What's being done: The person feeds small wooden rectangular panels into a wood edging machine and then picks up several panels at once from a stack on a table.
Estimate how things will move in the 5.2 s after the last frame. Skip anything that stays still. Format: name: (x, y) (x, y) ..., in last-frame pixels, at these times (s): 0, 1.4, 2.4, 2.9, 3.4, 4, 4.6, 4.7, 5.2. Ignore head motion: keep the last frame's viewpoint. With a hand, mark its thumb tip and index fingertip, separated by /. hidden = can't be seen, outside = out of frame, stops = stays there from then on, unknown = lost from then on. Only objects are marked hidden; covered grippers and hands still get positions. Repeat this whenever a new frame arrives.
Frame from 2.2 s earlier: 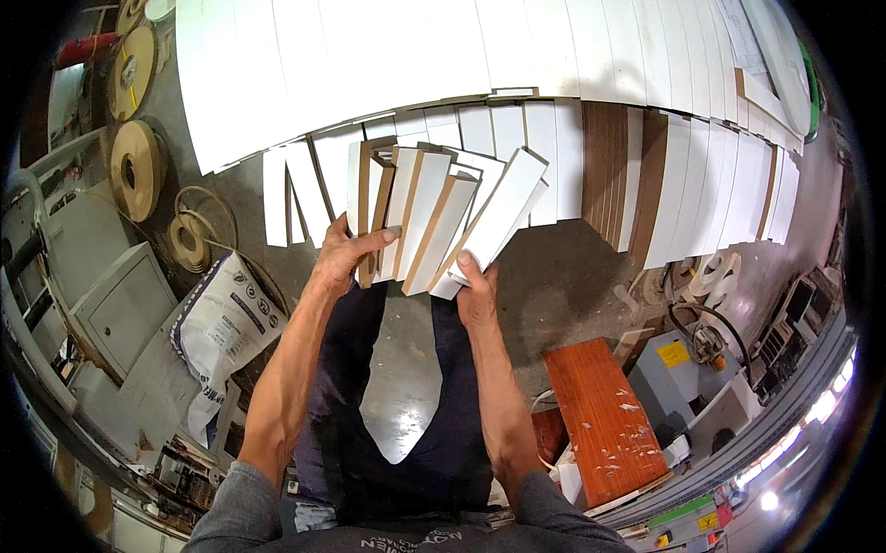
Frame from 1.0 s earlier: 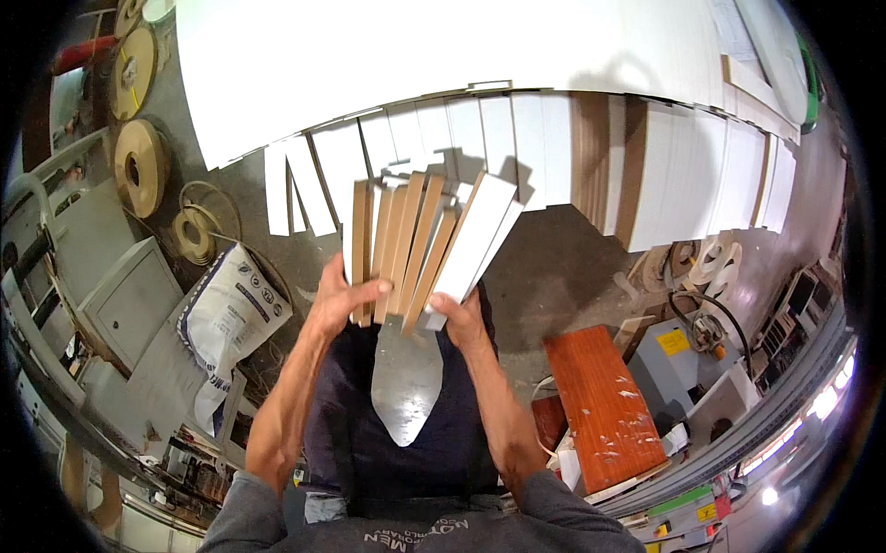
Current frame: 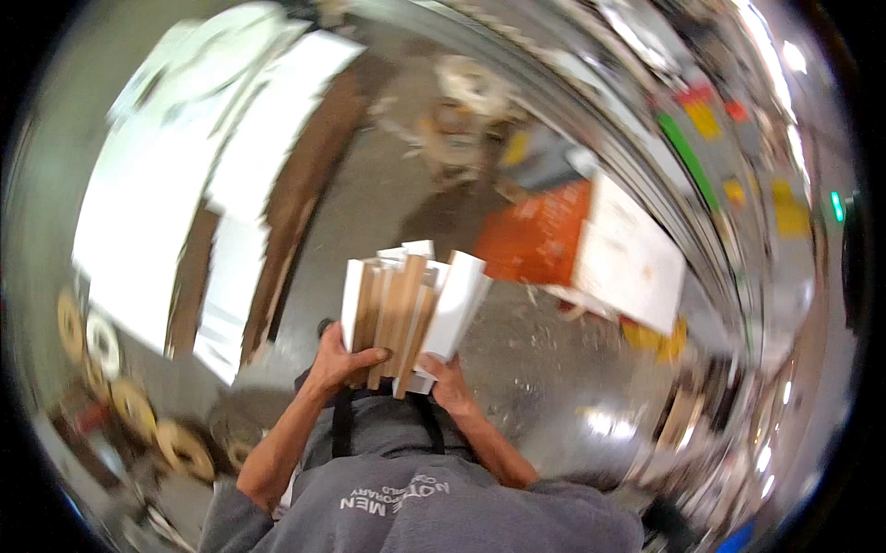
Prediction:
bunch of white wooden panels: (408, 318) (631, 265) (646, 258) stops
small white rectangular panel: hidden (603, 212) (590, 52) (584, 44) (593, 49) (623, 79) hidden hidden hidden
small white rectangular panel: hidden (659, 278) (659, 278) (659, 278) (659, 278) (659, 278) (659, 278) (659, 278) (643, 289)
left hand: (389, 354)/(373, 325) (601, 237)/(592, 213) (570, 52)/(577, 40) (548, 32)/(560, 23) (564, 34)/(566, 30) (602, 66)/(604, 65) (631, 81)/(634, 76) (630, 82)/(634, 76) (606, 95)/(612, 94)
right hand: (423, 357)/(424, 335) (642, 297)/(648, 301) (581, 90)/(584, 85) (580, 47)/(582, 58) (580, 47)/(575, 49) (613, 82)/(609, 85) (652, 225)/(664, 223) (658, 265)/(669, 269) (637, 294)/(641, 305)

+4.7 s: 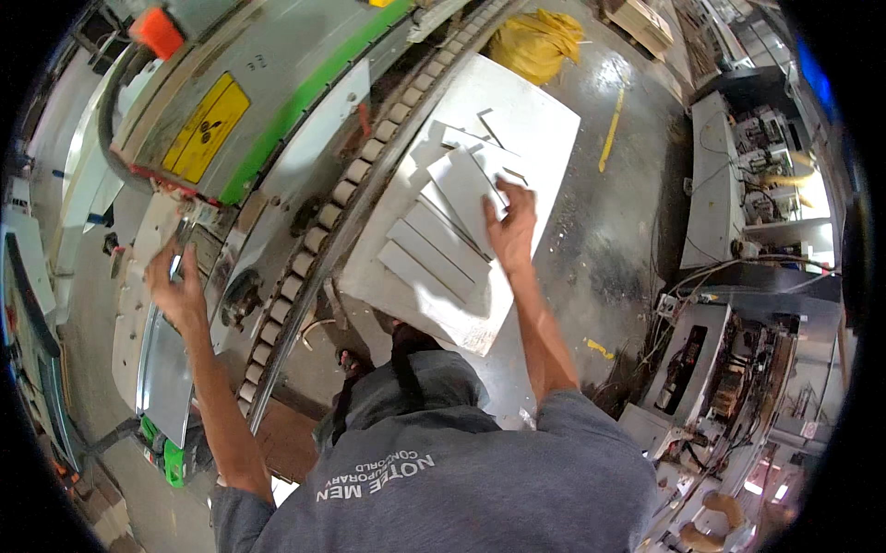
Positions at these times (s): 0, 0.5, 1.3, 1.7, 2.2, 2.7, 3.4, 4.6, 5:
small white rectangular panel: (498, 180) (504, 179) (224, 314) (175, 299) (171, 301) (175, 284) (198, 229) hidden hidden
small white rectangular panel: (413, 274) (413, 274) (413, 274) (413, 274) (413, 274) (413, 274) (413, 274) (308, 304) (178, 301)
left hand: (189, 249)/(176, 241) (229, 316)/(223, 304) (232, 380)/(200, 350) (174, 348)/(157, 333) (172, 352)/(158, 345) (172, 335)/(161, 328) (202, 252)/(197, 246) (288, 379)/(254, 338) (188, 338)/(168, 321)
right hand: (485, 201)/(496, 180) (510, 203)/(526, 189) (226, 347)/(223, 333) (183, 338)/(190, 302) (175, 337)/(183, 309) (177, 319)/(185, 312) (206, 267)/(210, 240) (295, 351)/(302, 286) (193, 334)/(194, 296)

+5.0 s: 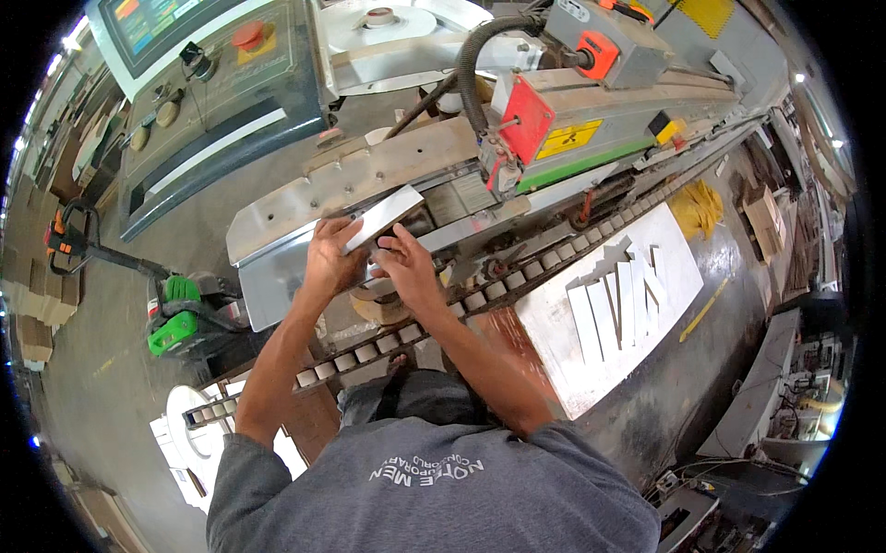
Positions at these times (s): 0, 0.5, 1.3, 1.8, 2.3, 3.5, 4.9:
small white rectangular panel: (381, 217) (370, 210) (372, 208) (421, 188) hidden hidden hidden
small white rectangular panel: (586, 325) (586, 325) (586, 325) (586, 325) (586, 325) (529, 317) (377, 208)
left hand: (366, 251)/(361, 223) (334, 244)/(330, 228) (335, 240)/(332, 227) (382, 218)/(380, 209) (448, 187)/(445, 179) (487, 349)/(489, 307) (340, 242)/(336, 225)
right hand: (382, 251)/(398, 226) (359, 237)/(370, 221) (358, 242)/(365, 238) (407, 213)/(414, 215) (471, 265)/(474, 239) (528, 328)/(525, 316) (369, 229)/(374, 237)

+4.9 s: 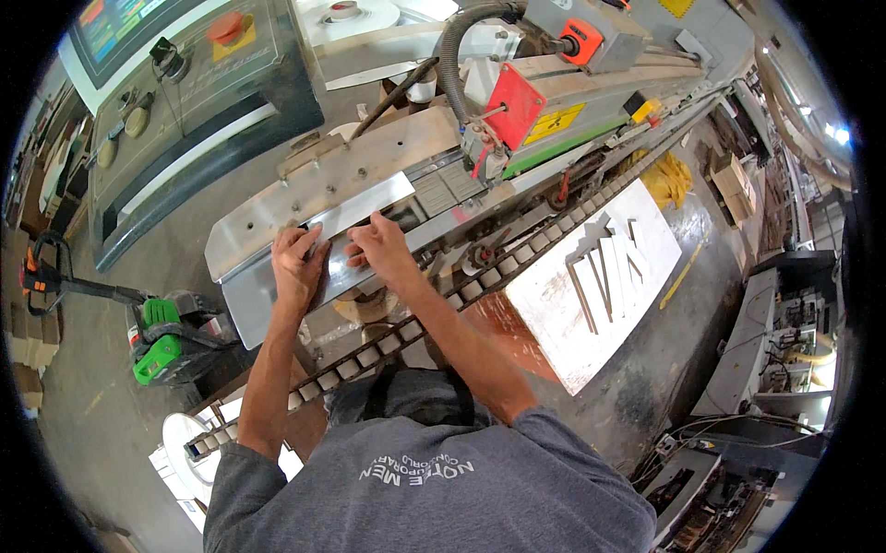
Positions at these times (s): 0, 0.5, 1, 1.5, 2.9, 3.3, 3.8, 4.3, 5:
small white rectangular panel: (360, 206) (372, 199) (424, 173) hidden hidden hidden hidden hidden hidden
small white rectangular panel: (591, 290) (591, 290) (591, 290) (591, 290) (372, 198) (368, 201) (370, 200) (416, 178) hidden
left hand: (324, 245)/(319, 228) (337, 238)/(332, 222) (406, 200)/(401, 190) (440, 186)/(431, 172) (342, 236)/(338, 217) (333, 239)/(329, 222) (337, 236)/(332, 220) (380, 212)/(375, 199) (439, 177)/(439, 165)
right hand: (354, 229)/(359, 236) (370, 216)/(374, 227) (430, 193)/(426, 190) (568, 291)/(582, 270) (361, 232)/(372, 213) (357, 230)/(364, 226) (357, 226)/(367, 232) (402, 200)/(409, 207) (549, 287)/(565, 264)

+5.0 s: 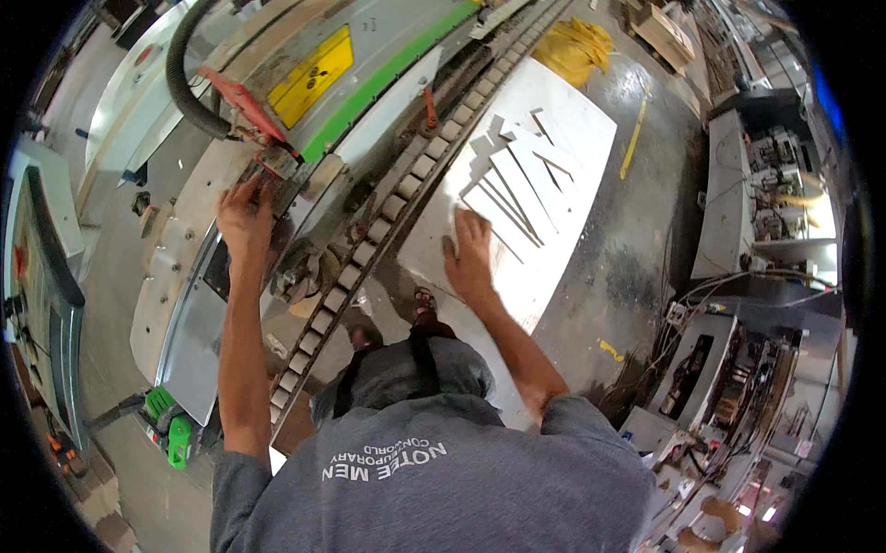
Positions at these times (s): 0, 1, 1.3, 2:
small white rectangular panel: (504, 214) (348, 258) (218, 275) (201, 273)
left hand: (266, 187)/(261, 175) (336, 335)/(320, 298) (230, 317)/(215, 298) (207, 309)/(194, 299)
right hand: (447, 238)/(456, 206) (360, 259)/(352, 248) (249, 291)/(250, 260) (214, 296)/(224, 267)

